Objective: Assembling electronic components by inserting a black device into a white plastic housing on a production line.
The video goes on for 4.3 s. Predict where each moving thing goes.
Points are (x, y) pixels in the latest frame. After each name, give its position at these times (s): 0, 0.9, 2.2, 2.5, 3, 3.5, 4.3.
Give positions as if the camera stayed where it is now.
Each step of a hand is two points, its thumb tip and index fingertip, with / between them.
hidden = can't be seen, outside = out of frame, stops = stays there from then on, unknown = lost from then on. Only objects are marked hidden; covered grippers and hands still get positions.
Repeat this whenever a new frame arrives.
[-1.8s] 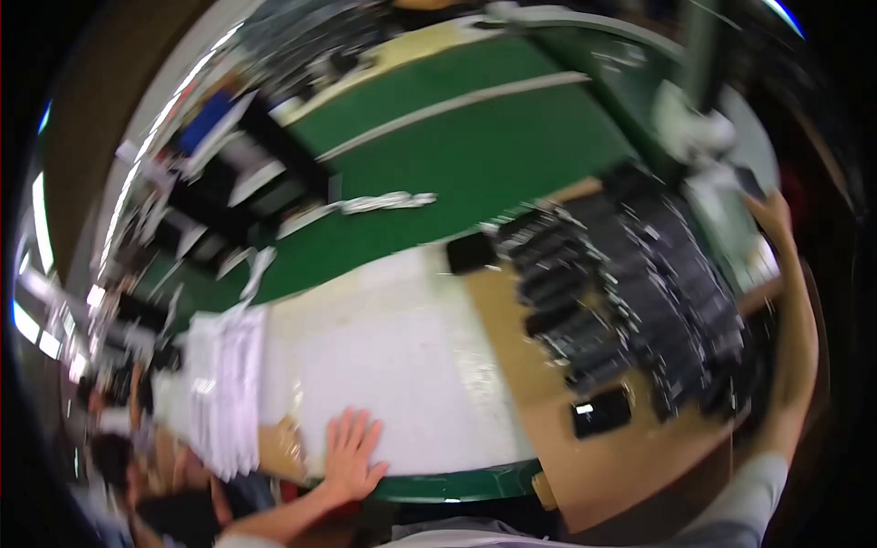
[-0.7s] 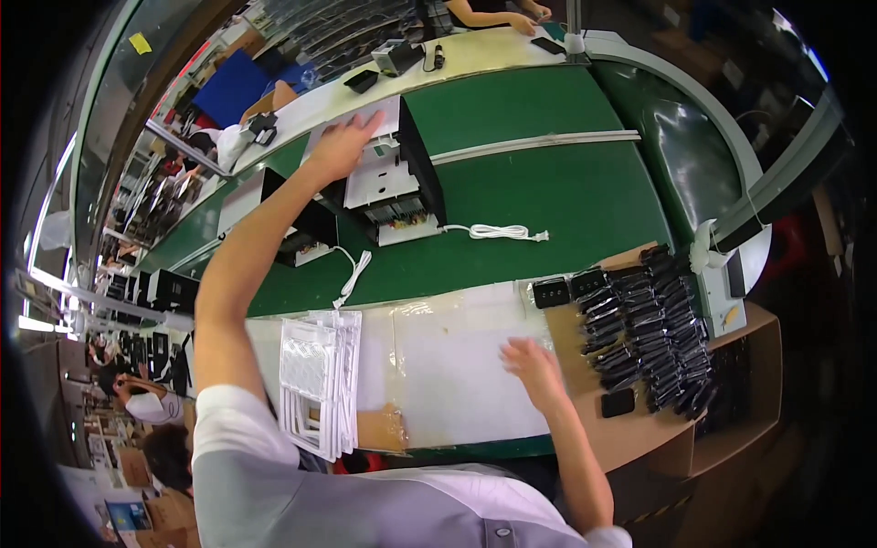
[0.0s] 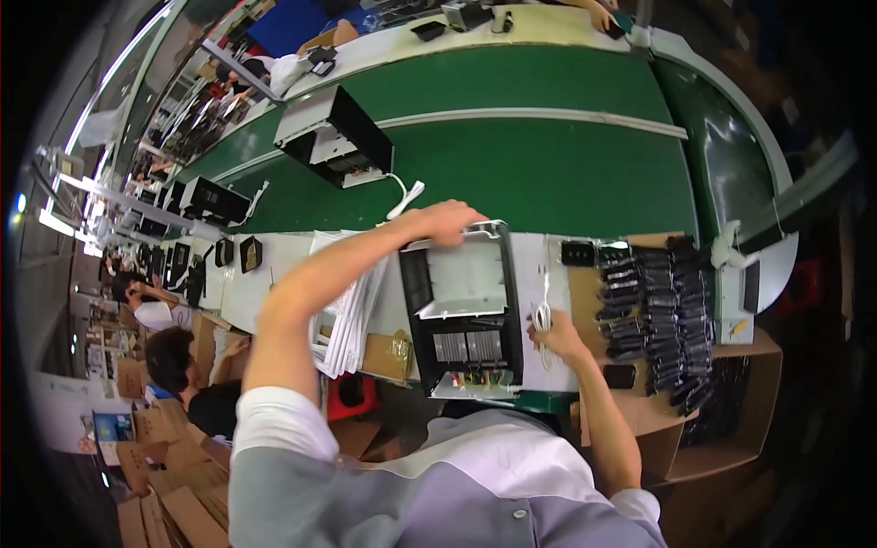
white and black appliance housing with cord: (463, 310) (473, 302) (478, 296) (481, 296) (478, 299) (487, 302) (447, 278)
white cover panel with patterned grille: hidden (334, 296) (475, 304) (479, 306) (477, 308) (478, 305) hidden
black OWAAE control panel: (618, 375) (618, 375) (618, 375) (618, 375) (618, 375) (621, 377) (603, 421)
left hand: (458, 234)/(491, 224) (322, 334)/(313, 329) (463, 230)/(464, 221) (464, 230)/(465, 221) (468, 229)/(463, 212) (470, 384)/(475, 369) (404, 221)/(410, 212)
right hand: (531, 335)/(527, 322) (553, 324)/(558, 305) (486, 379)/(471, 395) (479, 379)/(466, 397) (426, 344)/(452, 311) (603, 392)/(611, 386) (637, 436)/(617, 400)

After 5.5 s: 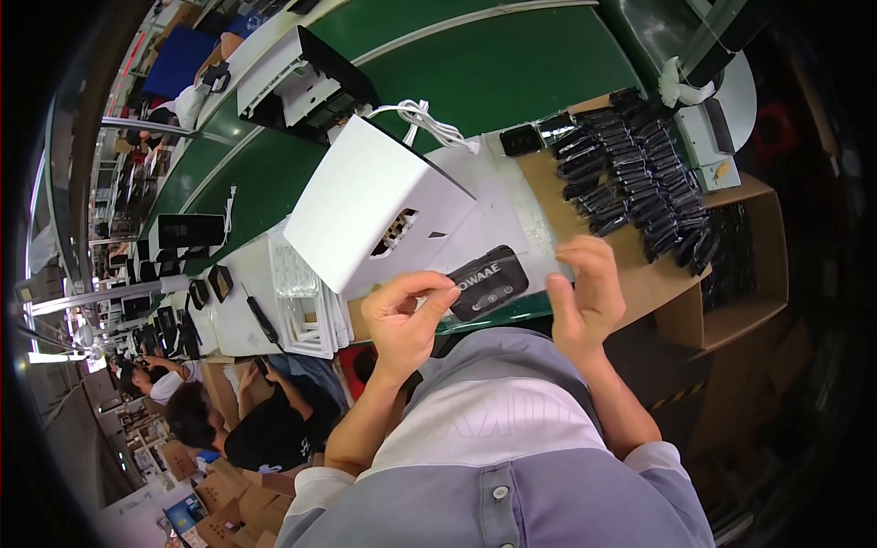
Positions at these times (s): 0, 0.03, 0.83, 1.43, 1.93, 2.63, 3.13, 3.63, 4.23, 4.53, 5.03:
white and black appliance housing with cord: (377, 208) (377, 208) (375, 212) (383, 228) (380, 218) (383, 221) (379, 227) (376, 229) (375, 224) stops
black OWAAE control panel: (486, 284) (483, 279) (481, 245) (510, 243) (512, 219) (455, 233) (429, 224) (420, 224) (418, 221) (420, 222) (423, 236)
left hand: (453, 293)/(448, 282) (452, 290)/(447, 282) (330, 191)/(319, 202) (318, 208)/(317, 210) (510, 318)/(478, 234) (311, 198)/(297, 183) (321, 204)/(333, 215) (322, 197)/(338, 216) stops
right hand: (543, 279)/(552, 271) (552, 279)/(561, 269) (496, 246)/(496, 266) (536, 231)/(518, 226) (547, 219)/(529, 205) (466, 243)/(468, 258) (437, 237)/(443, 244) (428, 237)/(435, 243) (415, 230)/(437, 243) (418, 261)/(436, 266) (507, 148)/(496, 144)

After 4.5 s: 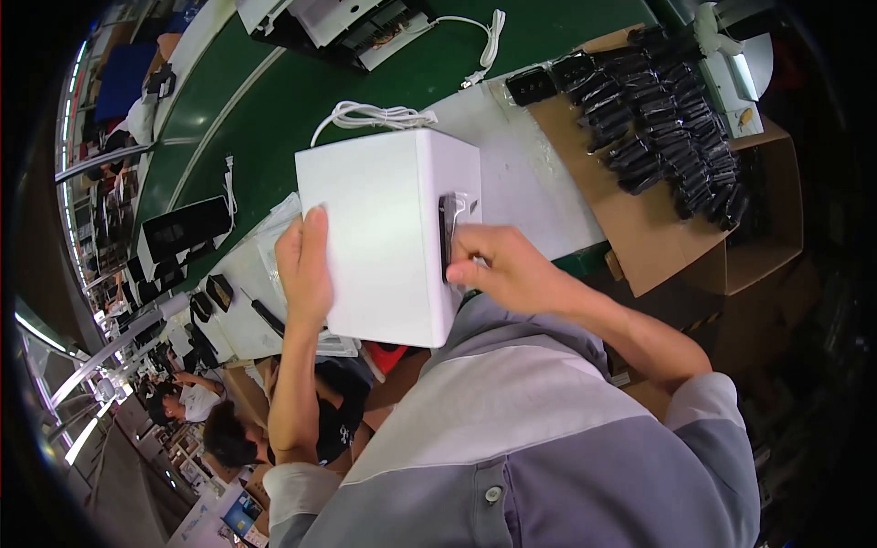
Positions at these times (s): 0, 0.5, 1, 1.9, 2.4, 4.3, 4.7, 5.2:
white and black appliance housing with cord: (388, 233) (391, 233) (401, 227) (203, 77) outside outside stops
white and black appliance housing with cord: (336, 25) (336, 25) (336, 25) outside (469, 23) (363, 162) (453, 200) (447, 192)
black OWAAE control panel: (449, 236) (450, 240) (456, 240) (242, 48) outside hidden hidden hidden
left hand: (315, 212)/(340, 219) (315, 211)/(339, 221) (345, 217)/(354, 225) (141, 60)/(144, 84) outside (203, 137)/(226, 56) (388, 140)/(411, 109) (350, 292)/(329, 291)
right hand: (452, 279)/(473, 277) (542, 120)/(523, 111) (525, 147)/(501, 143) (461, 24)/(450, 30) (507, 79)/(485, 79) (519, 80)/(509, 80) (518, 186)/(529, 177) (588, 192)/(592, 179)

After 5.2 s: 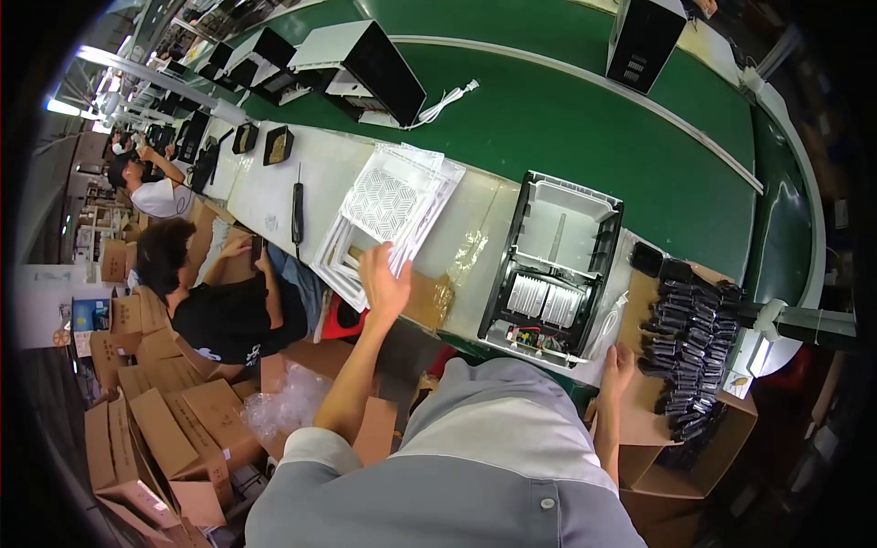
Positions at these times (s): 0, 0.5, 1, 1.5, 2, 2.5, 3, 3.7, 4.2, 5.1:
white and black appliance housing with cord: (552, 270) (552, 270) (552, 270) (552, 270) (554, 266) (551, 266) (565, 283) (576, 266) (552, 216) (568, 220)
white cover panel with patterned vent: (384, 219) (385, 216) (586, 278) (569, 293) (553, 274) (555, 276) (556, 278) hidden hidden hidden
black OWAAE control panel: hidden hidden hidden hidden hidden hidden hidden (645, 387) (658, 407) (635, 357)
black control panel in clear film: hidden hidden hidden hidden hidden hidden hidden hidden (664, 418) (647, 408)
left hand: (405, 262)/(392, 245) (330, 249)/(319, 242) (529, 202)/(553, 164) (554, 197)/(557, 183) (554, 189)/(563, 182) (565, 198)/(558, 182) (523, 298)/(532, 289) (573, 240)/(569, 224) (541, 156)/(544, 137) (633, 341)/(633, 342)
right hand: (611, 348)/(618, 342) (632, 326)/(637, 317) (627, 326)/(626, 305) (565, 377)/(544, 380) (521, 363)/(510, 370) (492, 313)/(525, 287) (626, 375)/(627, 374) (648, 396)/(642, 396) (663, 420)/(658, 419) (641, 403)/(633, 403)

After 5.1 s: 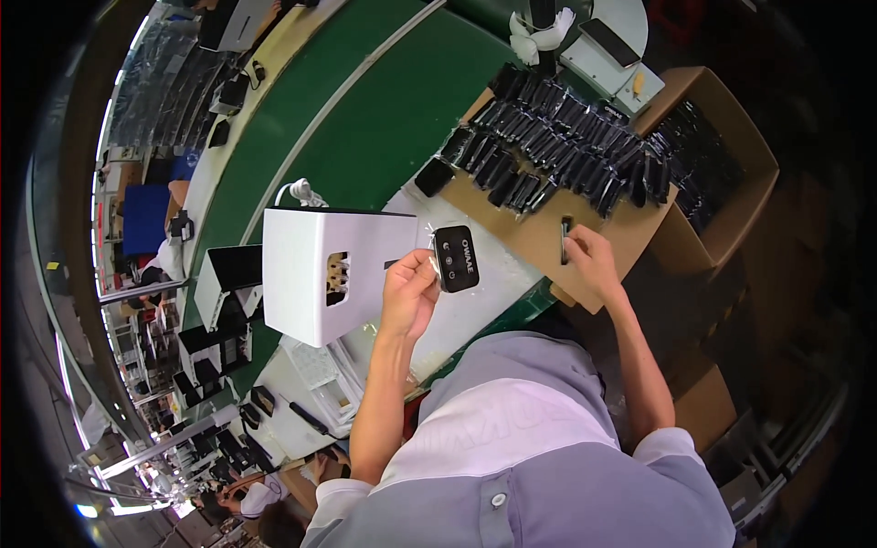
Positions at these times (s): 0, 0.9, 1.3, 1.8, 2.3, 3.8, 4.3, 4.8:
black OWAAE control panel: (456, 258) (430, 291) (439, 306) (430, 306) (418, 308) (428, 296) (421, 320) (413, 315)
left hand: (432, 258)/(437, 256) (403, 297)/(398, 284) (408, 311)/(407, 298) (398, 321)/(403, 315) (393, 316)/(390, 304) (416, 324)/(420, 312) (411, 340)/(408, 320) (385, 333)/(383, 326)
right hand: (564, 241)/(561, 249) (457, 279)/(451, 263) (451, 277)/(446, 273) (448, 277)/(448, 274) (438, 301)/(429, 276) (437, 296)/(423, 292) (415, 293)/(403, 276) (438, 295)/(429, 287)

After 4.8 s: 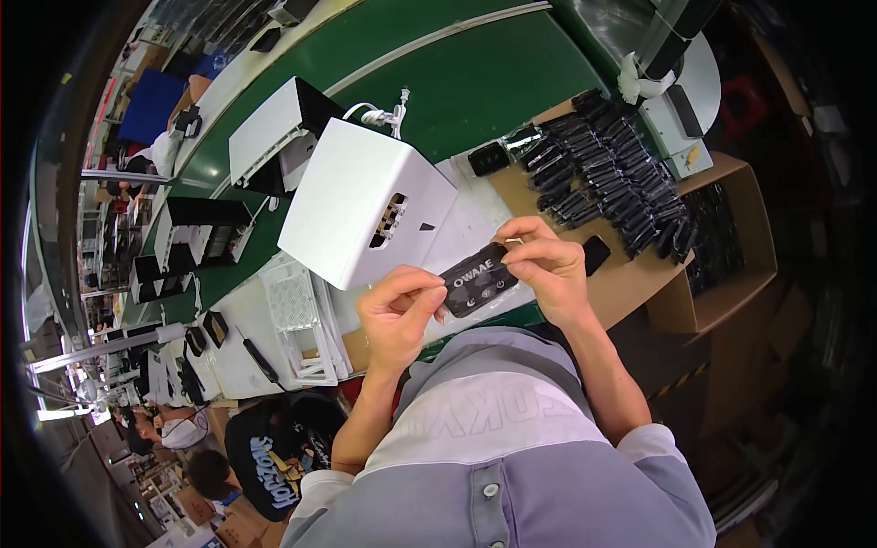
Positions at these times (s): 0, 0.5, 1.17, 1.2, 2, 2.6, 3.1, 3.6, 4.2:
white and black appliance housing with cord: (364, 203) (364, 203) (366, 218) (367, 217) (351, 231) (346, 234) (342, 231) (340, 228) (360, 237)
white and black appliance housing with cord: (279, 137) (279, 137) (279, 137) (279, 137) (279, 137) (279, 137) (279, 137) (279, 137) (320, 92)
black OWAAE control panel: (478, 279) (467, 250) (449, 249) (450, 247) (401, 219) (383, 223) (383, 219) (382, 216) hidden
left hand: (440, 289)/(440, 281) (440, 283)/(452, 275) (318, 193)/(318, 201) (317, 192)/(319, 201) (300, 207)/(292, 192) (304, 210)/(301, 194) (308, 208)/(302, 192) (303, 204)/(295, 187) (318, 228)/(318, 236)
right hand: (509, 268)/(505, 257) (484, 251)/(480, 264) (458, 243)/(464, 262) (458, 243)/(463, 261) (402, 216)/(411, 233) (384, 218)/(394, 235) (381, 216)/(398, 228) (386, 164)/(399, 137) (370, 67)/(372, 30)

